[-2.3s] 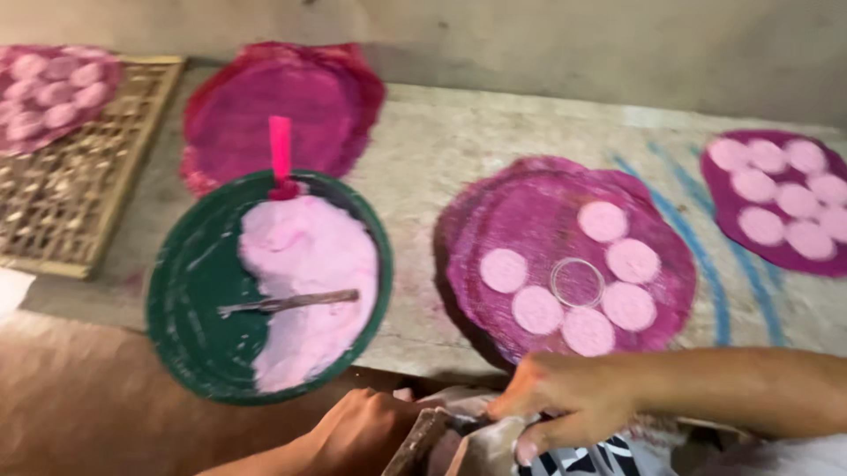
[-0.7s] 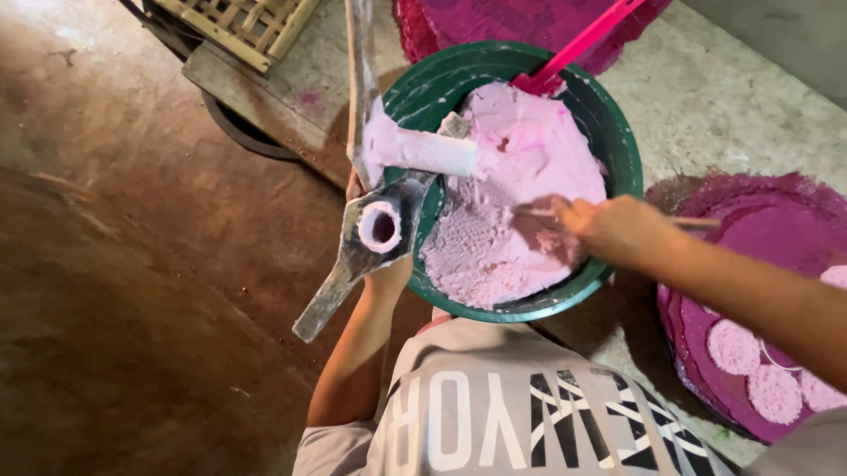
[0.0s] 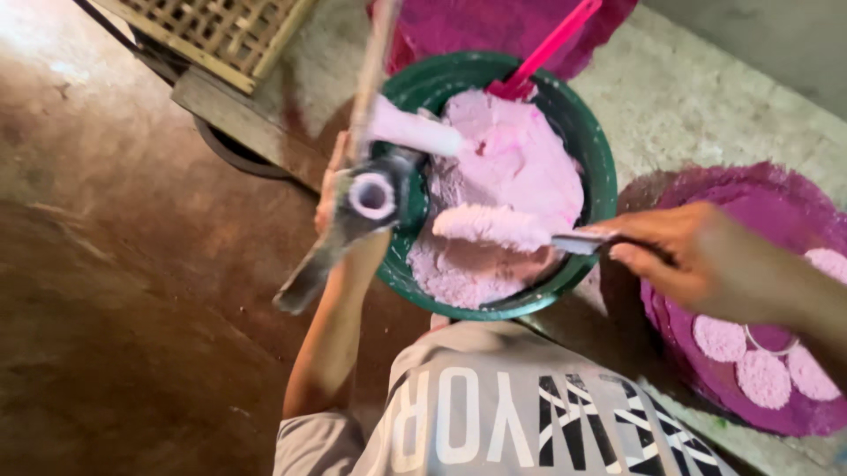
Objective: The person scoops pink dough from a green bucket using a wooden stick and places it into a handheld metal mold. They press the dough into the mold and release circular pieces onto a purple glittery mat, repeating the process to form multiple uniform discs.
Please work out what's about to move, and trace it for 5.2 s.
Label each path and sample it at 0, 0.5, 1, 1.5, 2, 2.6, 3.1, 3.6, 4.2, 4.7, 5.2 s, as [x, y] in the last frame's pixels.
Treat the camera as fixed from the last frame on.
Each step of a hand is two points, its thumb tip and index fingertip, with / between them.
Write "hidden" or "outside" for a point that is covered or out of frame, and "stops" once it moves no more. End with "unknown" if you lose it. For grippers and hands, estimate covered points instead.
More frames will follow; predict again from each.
wooden hand press mold with plunger and brass nozzle: [371, 178] [435, 209] [432, 209] [421, 170] [443, 212] [439, 239] [441, 204] [445, 199] [401, 149] [403, 144] [371, 118]
wooden-handled scooping stick: [569, 241] [567, 198] [556, 213] [585, 208] [555, 212] [538, 206] [555, 214] [558, 217] [478, 219] [480, 211] [511, 205]
left hand: [396, 192]/[363, 145] [463, 228]/[455, 164] [451, 233]/[445, 162] [437, 205]/[429, 172] [467, 223]/[458, 165] [478, 238]/[479, 203] [466, 223]/[470, 174] [472, 213]/[462, 151] [423, 160]/[393, 116] [425, 158]/[398, 115] [393, 135]/[369, 96]
right hand: [618, 254]/[585, 232] [503, 222]/[508, 215] [500, 232]/[502, 225] [572, 217]/[559, 201] [494, 234]/[494, 220] [506, 214]/[497, 194] [504, 237]/[504, 226] [504, 234]/[507, 226] [494, 245]/[477, 197] [497, 235]/[484, 200] [536, 242]/[512, 212]

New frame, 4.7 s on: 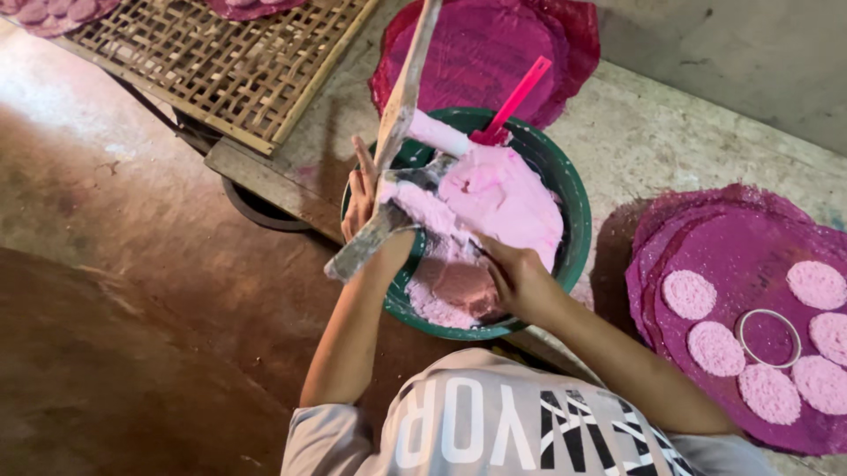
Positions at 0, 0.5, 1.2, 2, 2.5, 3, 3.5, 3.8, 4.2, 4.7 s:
wooden hand press mold with plunger and brass nozzle: [394, 185] [364, 164] [737, 311] outside outside outside outside outside outside outside
wooden-handled scooping stick: [474, 243] [503, 236] [467, 255] stops
left hand: [415, 197]/[388, 159] [385, 177]/[362, 146] [651, 325]/[669, 280] outside [799, 200]/[825, 193] [747, 181]/[771, 182] [782, 173]/[806, 181] [772, 180]/[795, 185] [780, 176]/[803, 181] [803, 220]/[805, 229]
right hand: [487, 264]/[472, 231] [524, 267]/[499, 241] outside outside outside outside outside outside outside outside

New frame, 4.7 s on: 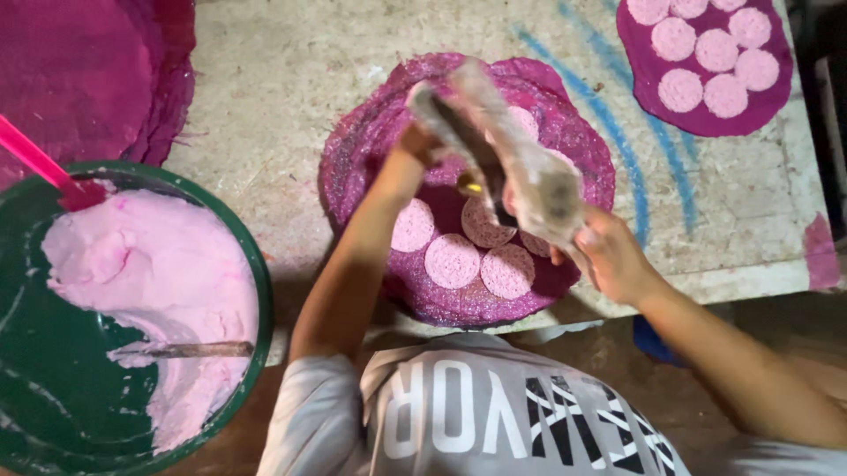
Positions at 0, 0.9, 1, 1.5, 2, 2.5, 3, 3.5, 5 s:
wooden hand press mold with plunger and brass nozzle: [523, 178] [659, 224] [654, 223] [496, 200] [443, 159] [438, 142] [460, 142] [439, 143] [555, 259]
thin white shaping ring: [488, 219] [453, 171] [452, 176] [447, 188] stops
left hand: [454, 129]/[465, 132] [452, 207]/[445, 125] [453, 206]/[444, 129] [372, 101]/[433, 85] [326, 108]/[347, 111] [340, 84]/[353, 93] [362, 88]/[377, 97] [337, 76]/[369, 80] [545, 296]/[564, 257]
right hand: [587, 235]/[546, 226] [682, 308]/[624, 247] [675, 307]/[618, 248] [545, 208]/[528, 249] [484, 162]/[505, 206] [485, 153]/[503, 181] [505, 150]/[523, 181] [488, 158]/[498, 187] [598, 326]/[594, 289]

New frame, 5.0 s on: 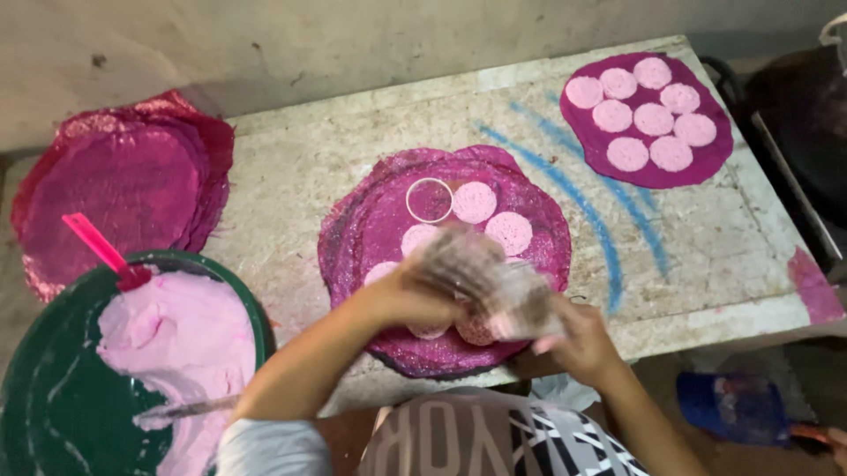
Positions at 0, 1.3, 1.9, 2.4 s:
wooden hand press mold with plunger and brass nozzle: [490, 284] outside outside outside
wooden-handled scooping stick: [192, 410] [192, 410] [228, 331] [250, 388]
left hand: [473, 314]/[497, 281] outside outside outside
right hand: [536, 345]/[541, 315] [33, 421]/outside [202, 382]/[196, 375] [232, 433]/[209, 424]

